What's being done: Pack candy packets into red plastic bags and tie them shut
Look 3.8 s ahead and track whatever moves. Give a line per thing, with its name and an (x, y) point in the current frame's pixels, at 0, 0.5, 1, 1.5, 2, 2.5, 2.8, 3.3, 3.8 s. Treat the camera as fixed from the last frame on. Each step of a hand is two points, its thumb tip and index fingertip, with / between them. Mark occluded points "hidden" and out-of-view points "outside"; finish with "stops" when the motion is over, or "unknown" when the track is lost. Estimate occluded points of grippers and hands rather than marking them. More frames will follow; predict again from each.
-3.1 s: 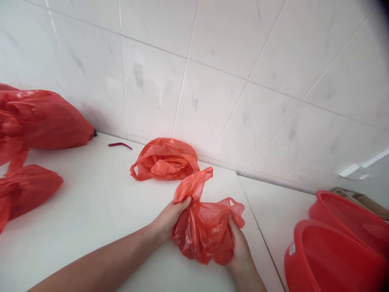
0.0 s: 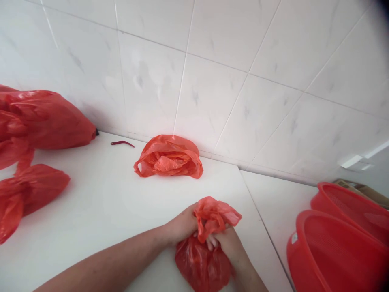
red plastic bag with candy: (204, 253) (203, 252) (204, 249) (203, 249) (207, 257) (212, 255) (210, 256) (210, 258) (212, 255)
left hand: (216, 225)/(215, 231) (205, 203)/(210, 198) (200, 195)/(206, 194) (203, 198)/(211, 200) (208, 224)/(216, 217) (209, 226)/(211, 236) (205, 225)/(212, 234) (209, 229)/(212, 238) (206, 226)/(212, 235)
right hand: (204, 224)/(216, 244) (207, 218)/(214, 240) (220, 219)/(212, 204) (207, 223)/(205, 218) (211, 218)/(207, 209) (221, 224)/(220, 214) (213, 227)/(213, 218) (213, 223)/(209, 211) (228, 215)/(219, 210)

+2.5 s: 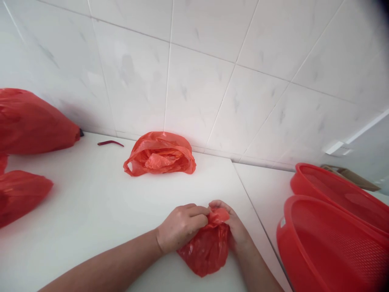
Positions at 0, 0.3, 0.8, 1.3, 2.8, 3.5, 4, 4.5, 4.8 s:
red plastic bag with candy: (205, 246) (204, 247) (204, 249) (205, 246) (201, 197) (161, 213) (8, 201) stops
bundle of empty red plastic bags: (160, 154) (160, 154) (160, 154) (160, 154) (160, 154) (160, 154) (160, 154) (165, 157) (195, 179)
left hand: (202, 219)/(205, 228) (198, 218)/(205, 226) (203, 222)/(206, 230) (199, 219)/(205, 227) (191, 195)/(185, 172) (152, 216)/(157, 210) (67, 193)/(47, 167) (162, 173)/(166, 165) (196, 214)/(197, 205)
right hand: (213, 216)/(213, 206) (206, 219)/(207, 211) (206, 216)/(202, 204) (220, 206)/(212, 203) (220, 202)/(220, 192) (202, 209)/(203, 196) (198, 211)/(195, 207) (200, 211)/(196, 208) (207, 202)/(205, 210)

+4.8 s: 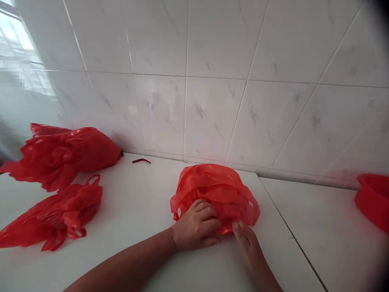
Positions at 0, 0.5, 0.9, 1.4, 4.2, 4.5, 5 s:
red plastic bag: hidden (228, 213) (233, 231) (235, 223) (230, 232) (224, 224) (230, 232)
bundle of empty red plastic bags: (214, 195) (201, 178) (181, 176) stops
left hand: (218, 235)/(219, 225) (194, 197)/(197, 188) (175, 182)/(177, 177) (205, 216)/(214, 210) (213, 221)/(217, 218) (198, 214)/(203, 201) (227, 263)/(226, 265)
right hand: (230, 222)/(228, 231) (247, 229)/(242, 218) (269, 215)/(254, 213) (255, 225)/(256, 212) (230, 238)/(229, 241) (254, 227)/(244, 220) (247, 229)/(252, 241)

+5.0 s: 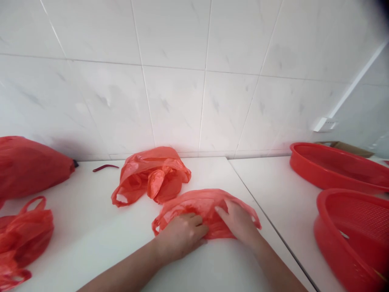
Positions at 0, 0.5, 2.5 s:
left hand: (206, 239)/(206, 241) (198, 216)/(202, 215) (200, 227)/(206, 231)
right hand: (221, 206)/(225, 214) (223, 210)/(218, 204) (227, 195)/(229, 205)

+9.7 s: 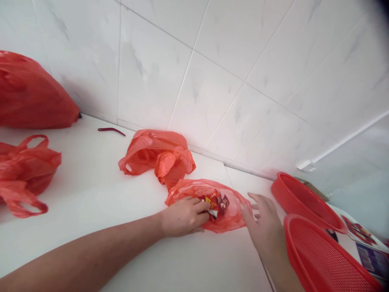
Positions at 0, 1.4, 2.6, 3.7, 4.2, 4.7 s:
red plastic bag: (210, 204) (242, 218) (231, 226) (216, 220) (210, 230) (74, 203)
left hand: (209, 229)/(207, 217) (228, 161)/(240, 157) (223, 189)/(223, 194) (224, 257)/(221, 250) (196, 239)/(209, 239) (54, 191)/(80, 176)
right hand: (243, 205)/(248, 195) (299, 175)/(280, 178) (244, 199)/(228, 193) (216, 188)/(213, 185) (218, 188)/(214, 186) (184, 191)/(183, 181)

